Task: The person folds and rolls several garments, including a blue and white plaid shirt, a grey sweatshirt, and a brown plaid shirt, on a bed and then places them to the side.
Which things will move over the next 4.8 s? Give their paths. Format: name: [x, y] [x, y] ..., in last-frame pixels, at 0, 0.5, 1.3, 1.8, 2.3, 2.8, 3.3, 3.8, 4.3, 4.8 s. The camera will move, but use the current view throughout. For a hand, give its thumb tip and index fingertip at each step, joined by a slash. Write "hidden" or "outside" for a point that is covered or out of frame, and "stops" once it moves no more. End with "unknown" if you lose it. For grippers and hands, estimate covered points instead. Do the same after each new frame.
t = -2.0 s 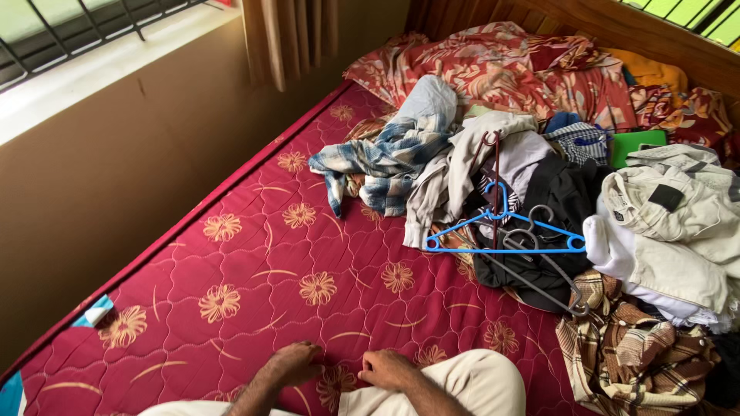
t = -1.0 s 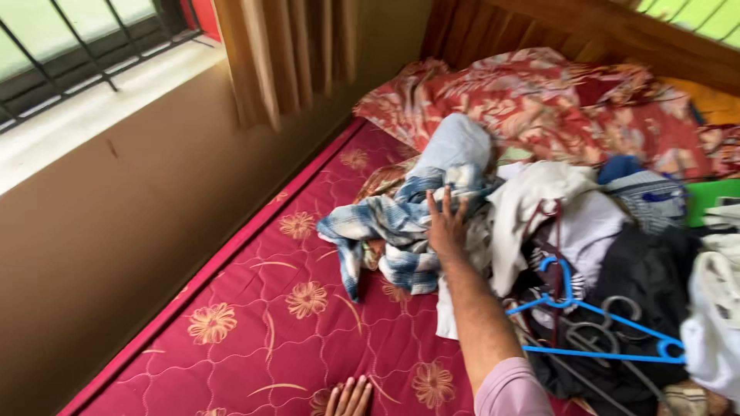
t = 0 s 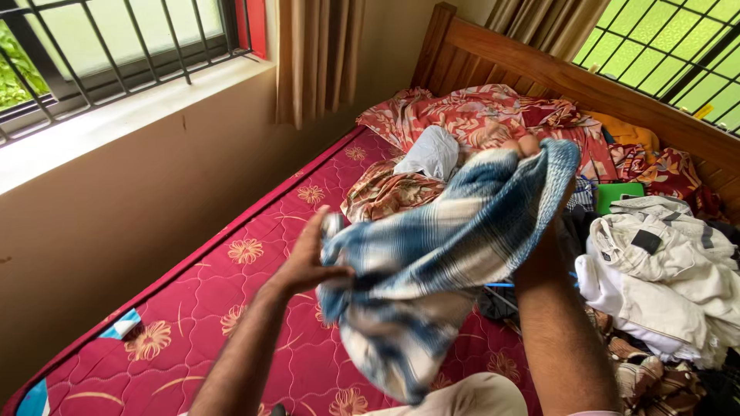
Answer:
blue and white plaid shirt: [434, 254] [477, 309] [411, 135] [332, 282] [329, 274] [339, 273] [332, 312] [318, 98] [320, 264] [311, 279]
left hand: [346, 269]/[324, 207] [395, 306]/[397, 288] [159, 91]/[146, 87] [253, 393]/[241, 387] [241, 328]/[190, 325] [155, 280]/[133, 258] [97, 239]/[95, 234] [116, 131]/[104, 122] [162, 302]/[156, 284] [209, 380]/[176, 353]
right hand: [554, 150]/[528, 148] [624, 153]/[597, 170] [644, 111]/[623, 118] [449, 335]/[446, 334] [415, 326]/[434, 314] [481, 298]/[475, 298] [529, 268]/[514, 255] [519, 86]/[514, 80] [425, 291]/[430, 283] [421, 288]/[430, 271]

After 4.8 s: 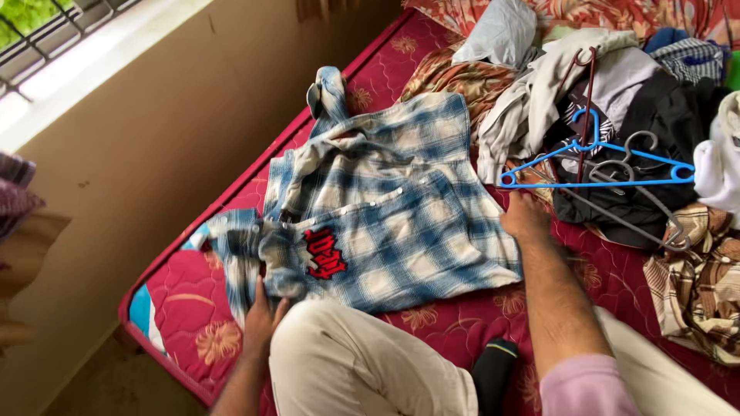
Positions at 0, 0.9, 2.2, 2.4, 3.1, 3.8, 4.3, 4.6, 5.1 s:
blue and white plaid shirt: [376, 210] [385, 238] [372, 263] [375, 257] [387, 274] [391, 284] [401, 272] [388, 263] [375, 277]
left hand: [285, 305]/[253, 280] [303, 332]/[296, 317] [299, 413]/[291, 380] [286, 404]/[281, 373] outside/[267, 412] [302, 252]/[296, 231] [321, 240]/[309, 208] [302, 223]/[300, 216] [269, 259]/[270, 252]
right hand: [499, 220]/[509, 202] [447, 245]/[478, 215] [494, 303]/[490, 300] [521, 329]/[515, 323] [511, 368]/[516, 374] [467, 202]/[470, 189] [461, 171]/[459, 162] [471, 173]/[469, 170] [485, 252]/[482, 251]

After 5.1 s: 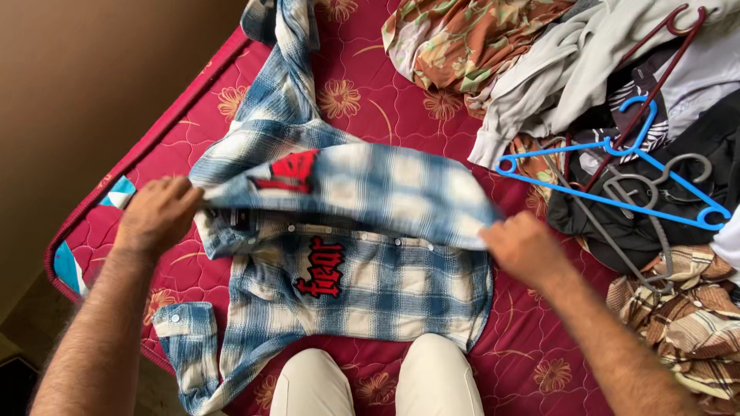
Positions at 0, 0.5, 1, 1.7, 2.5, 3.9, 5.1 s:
blue and white plaid shirt: [347, 225] [363, 236] [356, 245] [373, 243] [368, 218] [378, 206] [362, 234]
left hand: [199, 205]/[198, 197] [223, 185]/[209, 176] [223, 177]/[221, 186] [327, 203]/[314, 160] [348, 211]/[337, 164] [346, 207]/[333, 163] [292, 182]/[302, 163]
right hand: [492, 238]/[489, 235] [485, 199]/[481, 216] [502, 175]/[500, 179] [483, 115]/[495, 109] outside outside [382, 293]/[377, 269]

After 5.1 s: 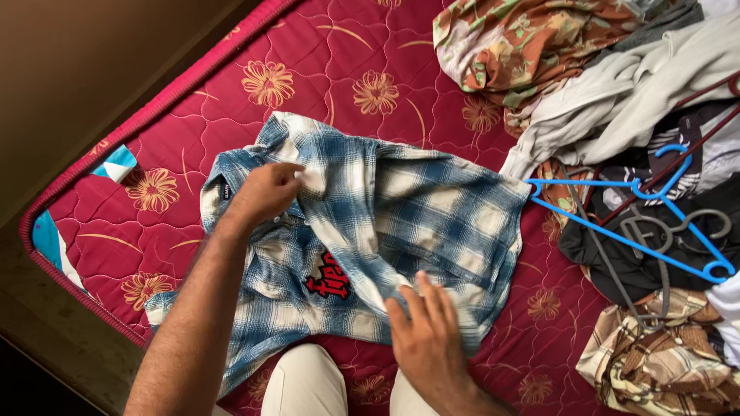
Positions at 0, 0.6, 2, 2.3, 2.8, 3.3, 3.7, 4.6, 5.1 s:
blue and white plaid shirt: [370, 245] [379, 235] [373, 209] [377, 226] [357, 236] [354, 330] [342, 354] [336, 279] [344, 225]
left hand: [296, 184]/[306, 162] [314, 151]/[324, 139] [378, 166]/[369, 124] [335, 222]/[326, 197] [227, 408]/[202, 390] outside outside [217, 300]/[206, 290] [195, 274]/[192, 258]
right hand: [395, 314]/[393, 291] [470, 247]/[464, 222] [504, 192]/[530, 182] [506, 232]/[536, 224] [327, 352]/[334, 340] outside outside [430, 331]/[448, 263] [482, 285]/[483, 258]

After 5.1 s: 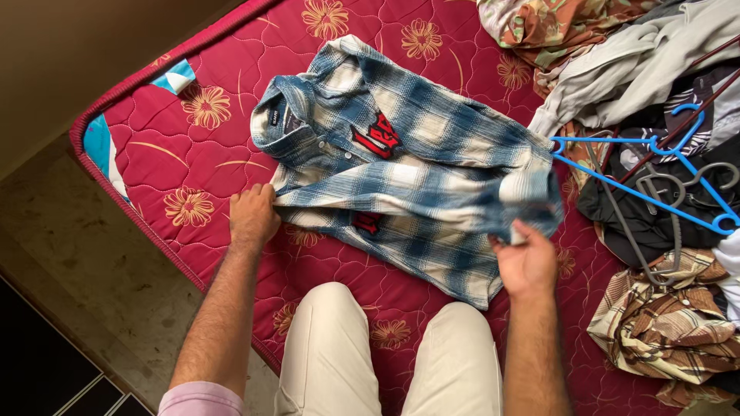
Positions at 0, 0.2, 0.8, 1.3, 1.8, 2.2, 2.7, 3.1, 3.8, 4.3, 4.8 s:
blue and white plaid shirt: [405, 173] [408, 170] [410, 179] [406, 173] [397, 171] [407, 175] [398, 179] [396, 178] [404, 188] [406, 171] [404, 162]
left hand: [271, 210]/[272, 195] [292, 218]/[294, 186] [305, 239]/[310, 211] [357, 217]/[333, 209] [332, 205]/[316, 203] [330, 220]/[306, 205] [290, 231]/[282, 227] [284, 232]/[272, 223] [292, 237]/[283, 232] [322, 136]/[286, 108] [358, 80]/[327, 53]
right hand: [521, 223]/[521, 207] [508, 264]/[506, 258] [492, 289]/[494, 274] [476, 269]/[491, 272] [473, 267]/[483, 266] [470, 270]/[494, 267] [458, 280]/[506, 282] [462, 292]/[472, 290] [466, 309]/[468, 309] [525, 255]/[531, 247] [550, 185]/[535, 193]

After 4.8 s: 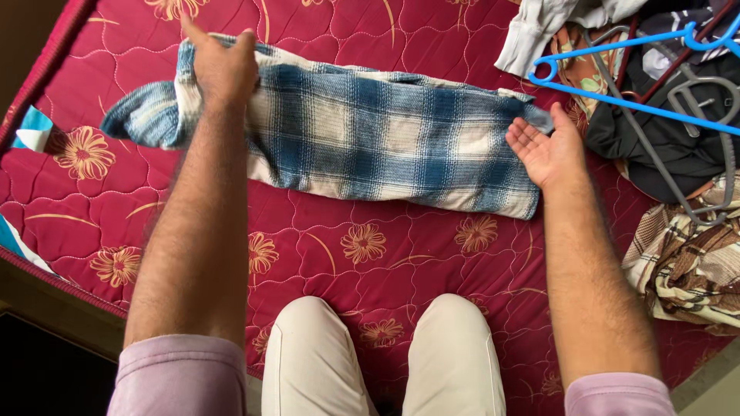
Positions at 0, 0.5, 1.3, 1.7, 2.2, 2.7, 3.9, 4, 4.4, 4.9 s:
blue and white plaid shirt: [353, 133] [350, 105] [369, 92] [424, 105] [430, 119] [438, 111] [486, 139] [499, 144] [486, 145] [494, 167]
left hand: [250, 38]/[187, 9] [317, 100]/[285, 44] [235, 82]/[160, 59] [343, 127]/[330, 71] [387, 128]/[374, 104] [368, 105]/[306, 74] [438, 151]/[411, 86] [484, 159]/[476, 98] [533, 198]/[529, 158] [521, 190]/[506, 149]
right hand: [554, 109]/[535, 121] [431, 110]/[469, 67] [262, 127]/[261, 86] [415, 75]/[359, 77] [352, 97]/[374, 43] [364, 96]/[396, 48] [466, 108]/[430, 106] [518, 109]/[471, 112] [524, 141]/[518, 127] [507, 158]/[520, 126]

